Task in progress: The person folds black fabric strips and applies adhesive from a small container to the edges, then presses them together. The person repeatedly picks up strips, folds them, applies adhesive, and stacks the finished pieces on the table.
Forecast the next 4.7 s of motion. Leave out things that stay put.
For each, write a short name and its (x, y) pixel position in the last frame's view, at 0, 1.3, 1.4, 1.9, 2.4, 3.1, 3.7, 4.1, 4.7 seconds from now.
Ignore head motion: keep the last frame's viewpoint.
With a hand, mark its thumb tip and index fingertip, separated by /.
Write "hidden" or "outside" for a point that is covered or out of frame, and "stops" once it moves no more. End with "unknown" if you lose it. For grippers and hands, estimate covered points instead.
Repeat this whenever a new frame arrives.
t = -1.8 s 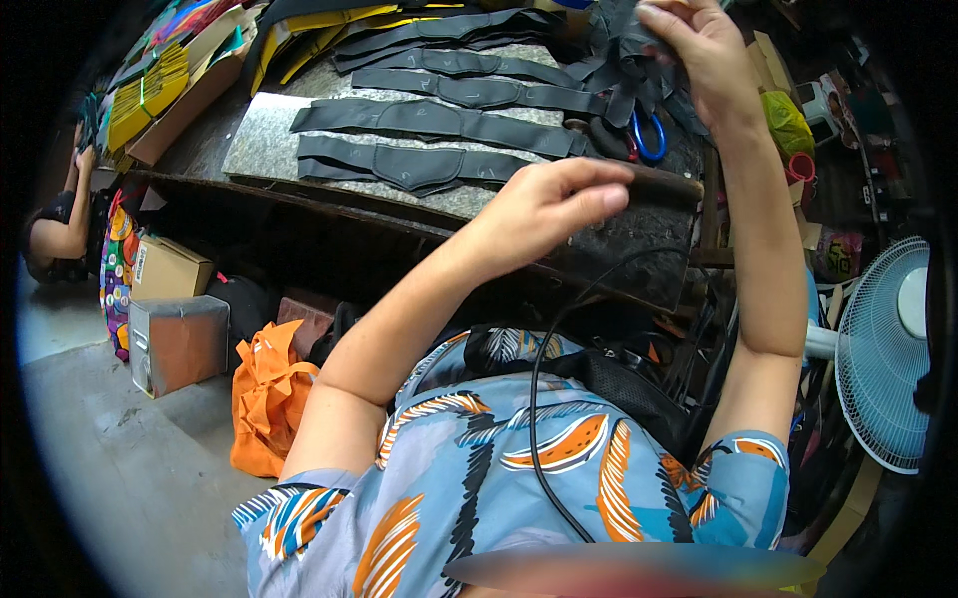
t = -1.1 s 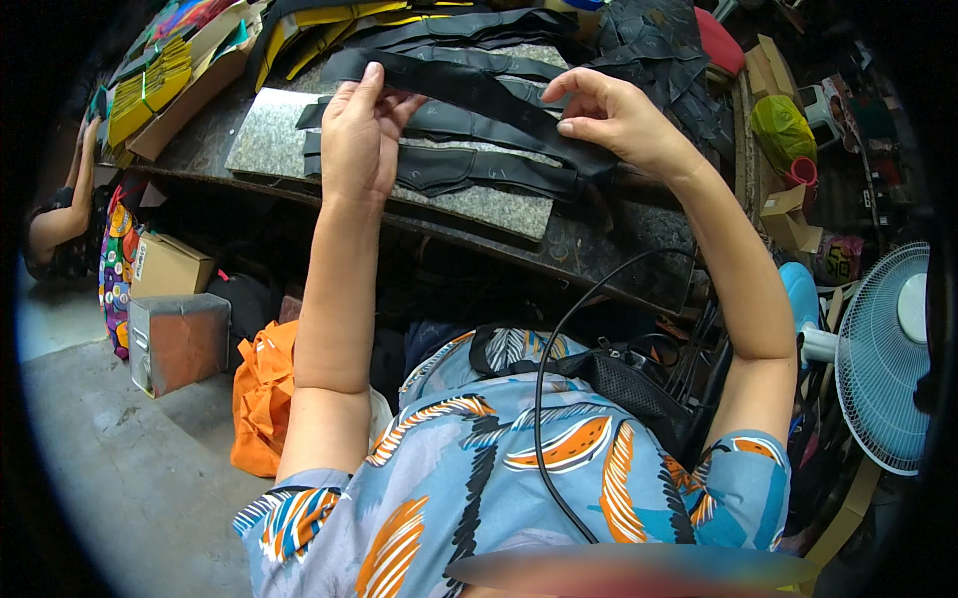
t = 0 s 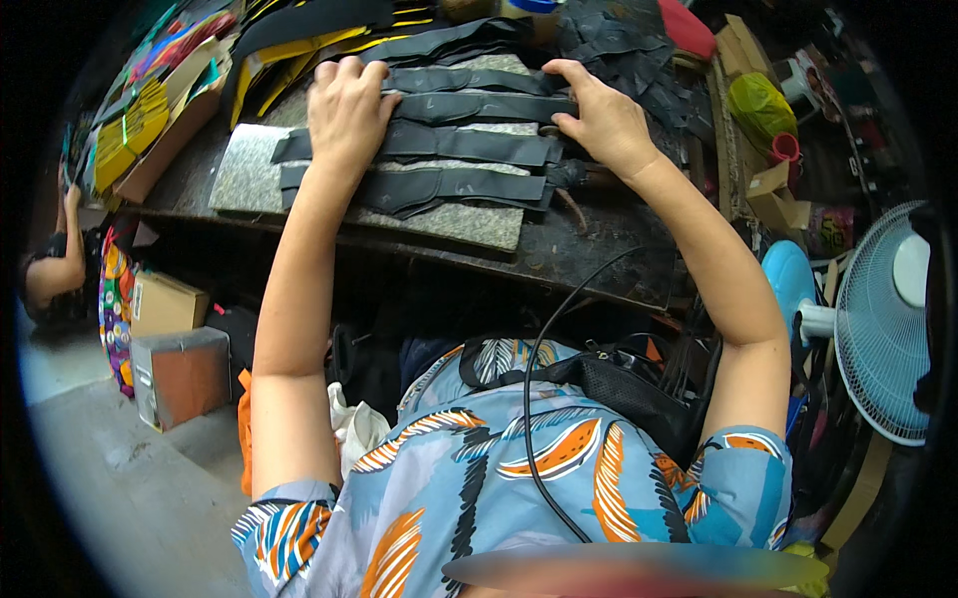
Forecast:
black fabric strip: (457, 106) (403, 104) (403, 104) (403, 104) hidden hidden hidden hidden hidden
black fabric strip: hidden (605, 38) (602, 40) (623, 82) (483, 100) (472, 99) (430, 104) stops
left hand: (392, 91)/(384, 70) (591, 39)/(580, 23) (585, 45)/(573, 33) (611, 68)/(611, 49) (403, 61)/(374, 52) (467, 110)/(456, 95) (587, 147)/(582, 146) (508, 227)/(494, 201) (598, 123)/(589, 148)
right hand: (562, 115)/(552, 69) (646, 212)/(685, 160) (644, 211)/(683, 159) (693, 173)/(710, 120) (582, 146)/(567, 80) (573, 95)/(563, 34) (649, 187)/(635, 108) (744, 215)/(663, 98) (694, 297)/(608, 144)

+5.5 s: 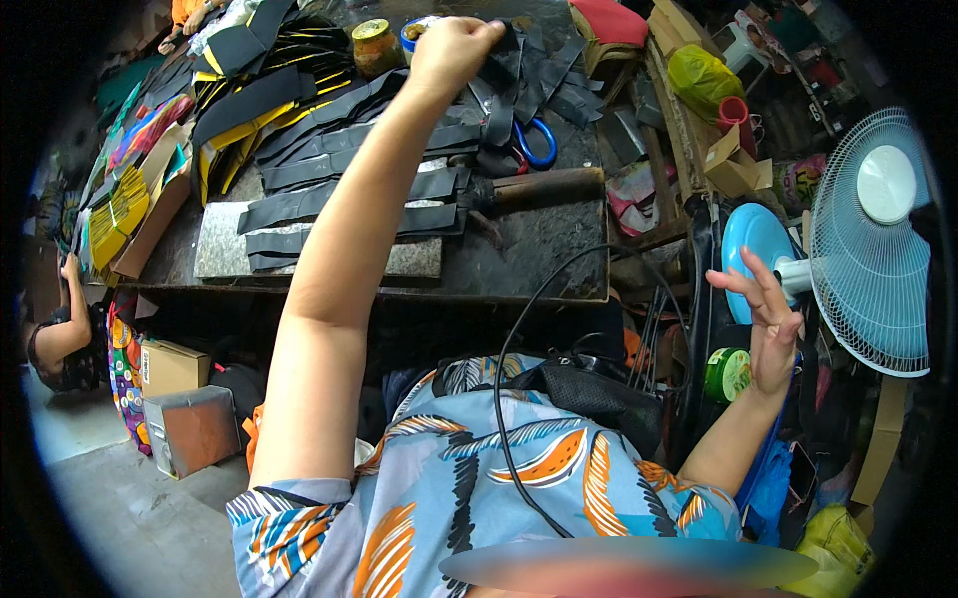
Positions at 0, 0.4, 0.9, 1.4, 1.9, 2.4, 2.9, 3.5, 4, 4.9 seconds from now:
black fabric strip: (504, 72) (490, 125) (488, 189) (402, 207) (340, 227) (351, 236) stops
black fabric strip: hidden hidden hidden hidden hidden hidden (511, 84) (368, 105) (336, 137) (367, 135)
left hand: (493, 39)/(492, 43) (510, 164)/(489, 109) (497, 197)/(500, 165) (372, 200)/(386, 185) (264, 225)/(212, 218) (371, 239)/(368, 216) (373, 238)/(374, 219) (321, 159)/(396, 128) (249, 135)/(234, 136) (387, 156)/(372, 139)
right hand: (803, 318)/(740, 246) (568, 178)/(571, 104) (504, 178)/(503, 87) (508, 193)/(472, 127) (432, 197)/(405, 180) (482, 146)/(471, 130) (506, 85)/(514, 52) (403, 85)/(368, 49) (399, 109)/(391, 94) (494, 71)/(497, 48)

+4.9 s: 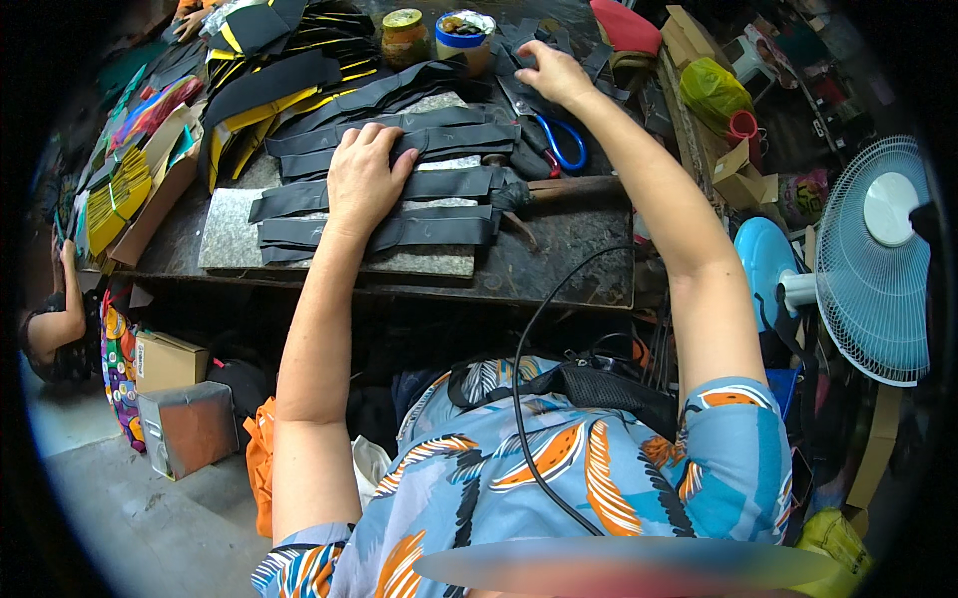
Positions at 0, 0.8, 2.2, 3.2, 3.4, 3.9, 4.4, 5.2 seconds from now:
black fabric strip: (519, 67) (388, 124) (357, 138) (373, 128) (373, 128) hidden hidden hidden
black fabric strip: hidden hidden hidden (535, 34) (478, 20) (360, 143) (385, 143) (401, 137)
left hand: (412, 150)/(397, 132) (439, 199)/(463, 154) (305, 143)/(285, 121) (413, 176)/(393, 141) (404, 151)/(387, 134) (290, 138)/(288, 127) (394, 166)/(393, 154) (392, 167)/(392, 156)
right hand: (518, 72)/(522, 49) (454, 103)/(415, 59) (433, 127)/(432, 106) (526, 14)/outside (488, 4)/outside (421, 123)/(416, 112) (430, 136)/(423, 118) (588, 62)/(599, 66)

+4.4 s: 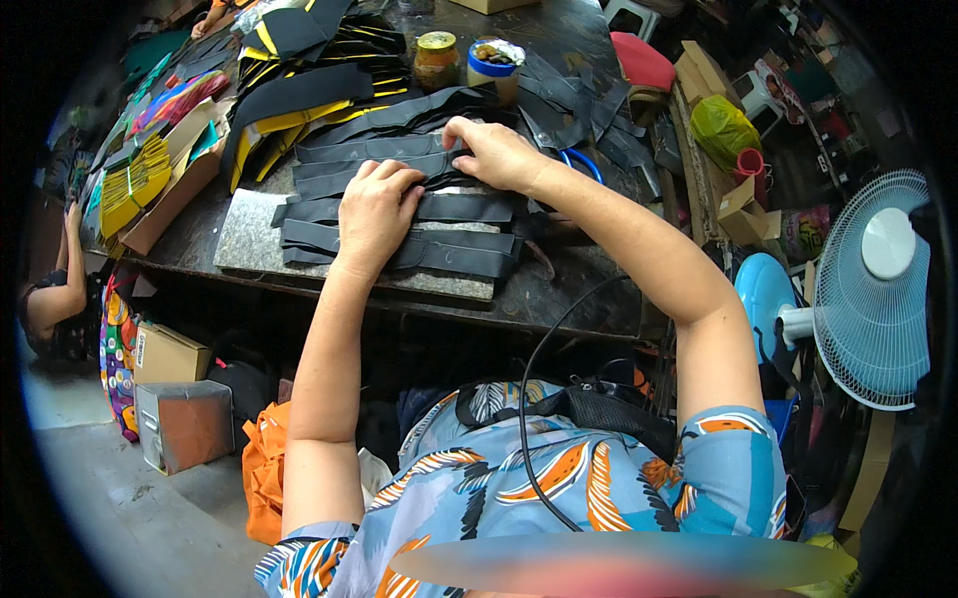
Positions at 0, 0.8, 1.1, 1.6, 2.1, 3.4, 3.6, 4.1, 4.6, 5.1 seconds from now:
black fabric strip: hidden (610, 125) (602, 106) (448, 115) (518, 222) (261, 193) (271, 206) stops
black fabric strip: hidden hidden hidden hidden hidden hidden hidden hidden (548, 93) (557, 61)
left hand: (419, 187)/(419, 175) (416, 188)/(417, 176) (418, 187)/(416, 176) (413, 159)/(442, 141) (488, 212)/(493, 197) (215, 183)/(201, 169) (211, 203)/(183, 195) (265, 203)/(264, 194) stops
right hand: (454, 160)/(448, 142) (607, 97)/(616, 102) (604, 111)/(611, 79) (509, 118)/(483, 76) (595, 239)/(587, 220) (745, 346)/(747, 327) (740, 343)/(741, 324) (732, 290)/(729, 266) (556, 89)/(555, 73) (576, 47)/(581, 23)

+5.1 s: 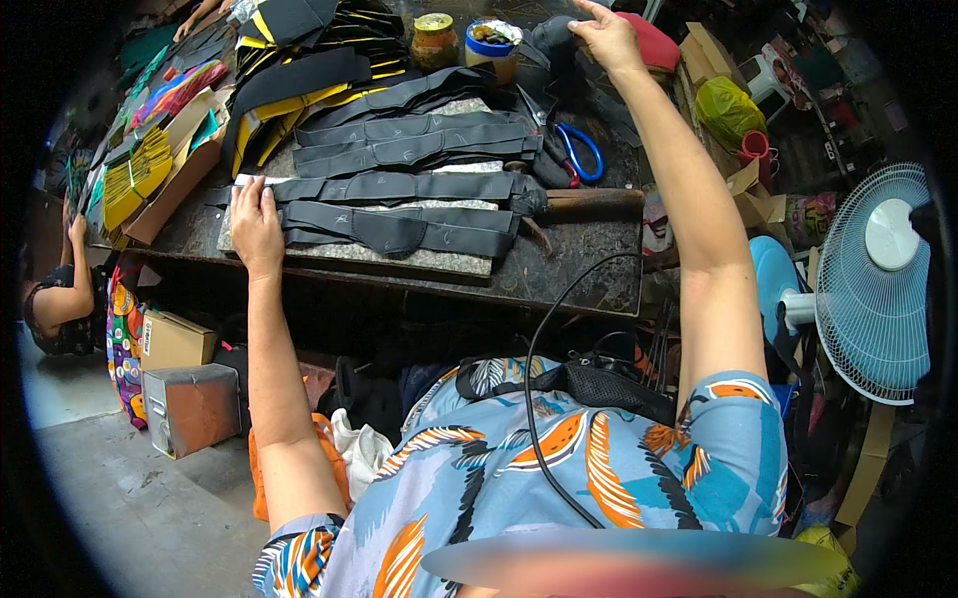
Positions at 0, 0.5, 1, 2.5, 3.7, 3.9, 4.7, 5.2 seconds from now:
black fabric strip: (557, 40) (399, 130) (252, 188) (242, 201) stops
black fabric strip: hidden hidden hidden (493, 121) (505, 274) (505, 217) (401, 231) (424, 213)
left hand: (266, 189)/(261, 177) (378, 152)/(406, 138) (233, 159)/(231, 157) (427, 202)/(432, 185) (533, 227)/(529, 190) (521, 256)/(504, 176) (370, 219)/(365, 182) (412, 238)/(404, 210)
right hand: (576, 26)/(581, 3) (435, 129)/(392, 94) (483, 184)/(443, 130) (499, 96)/(491, 106) (521, 192)/(533, 180) (534, 145)/(543, 147) (459, 216)/(450, 194) (468, 233)/(446, 190)

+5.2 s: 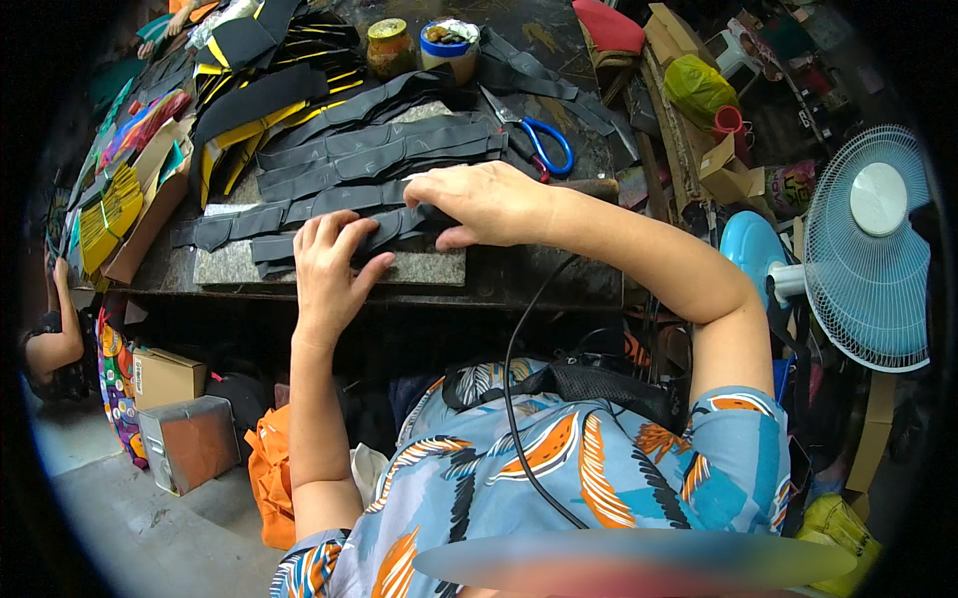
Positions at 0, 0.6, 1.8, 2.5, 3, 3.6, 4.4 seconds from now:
black fabric strip: hidden (498, 85) (348, 143) (360, 144) (360, 144) hidden hidden
black fabric strip: hidden hidden (531, 69) (558, 88) (536, 49) (363, 136) (389, 134)
left hand: (383, 252)/(372, 225) (380, 237)/(373, 223) (373, 139)/(357, 101) (393, 170)/(379, 134) (309, 139)/(313, 115) (299, 142)/(308, 144) (385, 170)/(379, 137)
right hand: (439, 242)/(412, 200) (521, 91)/(515, 60) (416, 116)/(403, 98) (548, 95)/(555, 74) (549, 37)/(543, 25) (426, 129)/(421, 126) (441, 112)/(438, 97)

